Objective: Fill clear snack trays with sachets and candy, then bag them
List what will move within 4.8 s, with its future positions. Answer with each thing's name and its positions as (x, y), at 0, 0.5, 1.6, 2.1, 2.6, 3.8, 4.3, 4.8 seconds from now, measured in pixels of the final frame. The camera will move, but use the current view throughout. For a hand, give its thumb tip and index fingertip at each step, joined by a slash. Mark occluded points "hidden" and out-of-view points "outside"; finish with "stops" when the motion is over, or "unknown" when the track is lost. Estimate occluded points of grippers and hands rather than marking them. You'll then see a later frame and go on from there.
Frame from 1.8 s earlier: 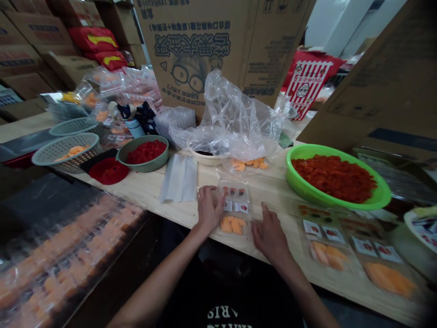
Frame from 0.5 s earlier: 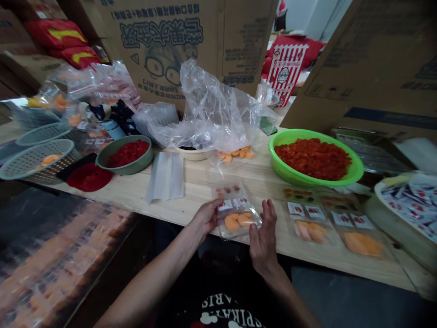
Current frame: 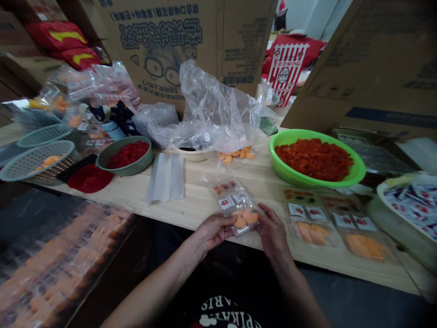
filled clear snack tray: (236, 206) (250, 196) (253, 175) stops
filled clear snack tray: (308, 217) (308, 217) (306, 217) (276, 221) (240, 225) (204, 245) (223, 225) (220, 211)
clear plastic packaging bag: hidden hidden hidden hidden (164, 178) (184, 206) (208, 206) (219, 202)
left hand: (239, 219)/(241, 217) (247, 238)/(248, 210) (258, 208)/(263, 205) (235, 220)/(244, 211) (176, 186)/(176, 188) (177, 197)/(185, 199) (185, 206)/(203, 193) (205, 228)/(216, 199)
right hand: (257, 213)/(258, 205) (264, 215)/(268, 209) (306, 214)/(316, 218) unknown

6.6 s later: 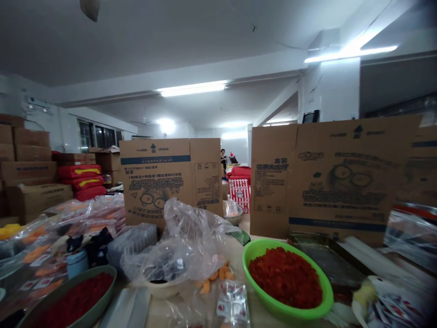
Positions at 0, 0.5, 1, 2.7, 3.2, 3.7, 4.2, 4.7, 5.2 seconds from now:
filled clear snack tray: hidden hidden outside (235, 315) stops
clear plastic packaging bag: hidden hidden (187, 326) (236, 319) stops

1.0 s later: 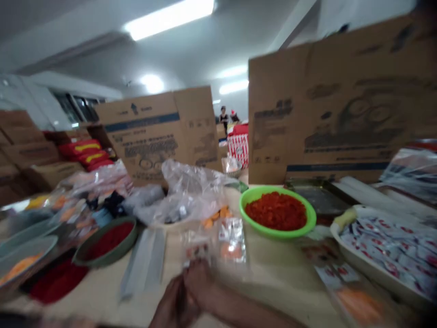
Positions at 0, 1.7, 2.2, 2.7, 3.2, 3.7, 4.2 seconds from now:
filled clear snack tray: (197, 254) (231, 239) stops
filled clear snack tray: (339, 280) hidden hidden (214, 325) outside (156, 314) (165, 288)
clear plastic packaging bag: (197, 248) (232, 241) stops
clear plastic packaging bag: hidden hidden hidden (145, 257) (143, 263) (141, 275) (161, 276)

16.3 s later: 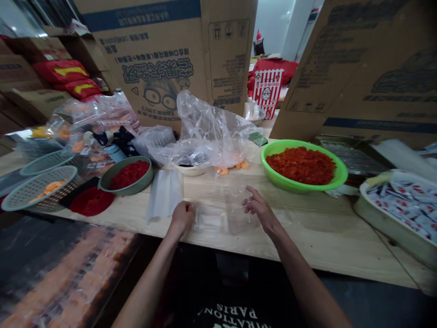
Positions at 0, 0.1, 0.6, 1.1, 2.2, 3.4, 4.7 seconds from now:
empty clear plastic tray: (208, 216) (205, 210) (202, 203) (202, 203) (202, 203) (208, 218) (205, 205)
empty clear plastic tray: (240, 210) (234, 209) (228, 197) (238, 203) (257, 220) (242, 224) (238, 207)
empty clear plastic tray: hidden hidden hidden hidden (261, 224) (286, 231) (273, 217)
left hand: (201, 202)/(195, 206) (204, 201)/(202, 201) (222, 201)/(224, 203) (240, 218)/(240, 219) (264, 214)/(258, 222) (235, 249)/(239, 226) (231, 160)/(233, 160)
right hand: (247, 201)/(244, 187) (242, 201)/(239, 190) (225, 213)/(223, 197) (240, 229)/(241, 204) (261, 224)/(253, 198) (294, 228)/(296, 215) (245, 154)/(246, 152)

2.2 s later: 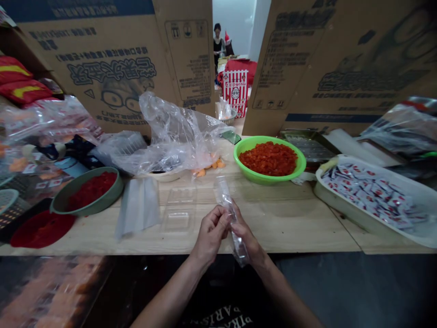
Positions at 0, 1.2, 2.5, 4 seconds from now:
empty clear plastic tray: (180, 210) (187, 223) (183, 210) (183, 210)
empty clear plastic tray: (228, 219) (220, 224) (215, 208) (215, 208)
empty clear plastic tray: (233, 221) (260, 223) (248, 211) (248, 211)
handful of orange candy: hidden hidden (204, 160) (168, 223)
handful of orange candy: hidden hidden (218, 158) (177, 224)
left hand: (232, 213)/(229, 221) (215, 250)/(217, 226) (205, 161)/(207, 161) (170, 226)/(172, 221)
right hand: (231, 222)/(224, 197) (266, 219)/(268, 206) (219, 154)/(220, 152) (186, 227)/(180, 226)

